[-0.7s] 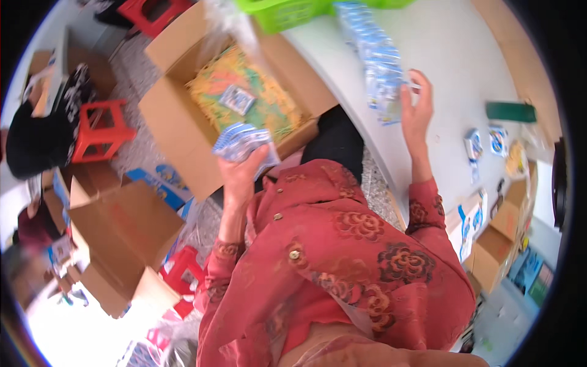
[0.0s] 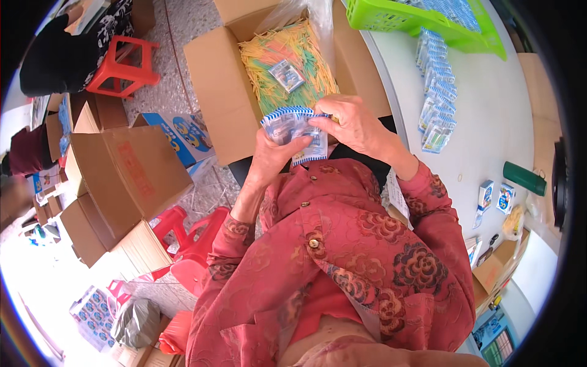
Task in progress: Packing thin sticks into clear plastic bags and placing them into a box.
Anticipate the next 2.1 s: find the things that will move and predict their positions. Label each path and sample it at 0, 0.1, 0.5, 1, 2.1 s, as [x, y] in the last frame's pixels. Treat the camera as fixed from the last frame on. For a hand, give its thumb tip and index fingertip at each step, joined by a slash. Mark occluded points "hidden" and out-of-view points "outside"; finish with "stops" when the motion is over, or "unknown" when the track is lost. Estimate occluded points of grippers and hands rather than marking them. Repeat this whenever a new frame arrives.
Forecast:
stack of clear plastic bags with blue-striped edges: [293, 131] [291, 132] [282, 129] [271, 125] [214, 133]
left hand: [308, 137]/[305, 121] [306, 139]/[302, 121] [304, 137]/[293, 120] [290, 130]/[281, 117] [233, 130]/[216, 124]
right hand: [313, 123]/[321, 115] [311, 123]/[317, 115] [308, 128]/[305, 108] [302, 125]/[300, 113] [279, 109]/[280, 107]

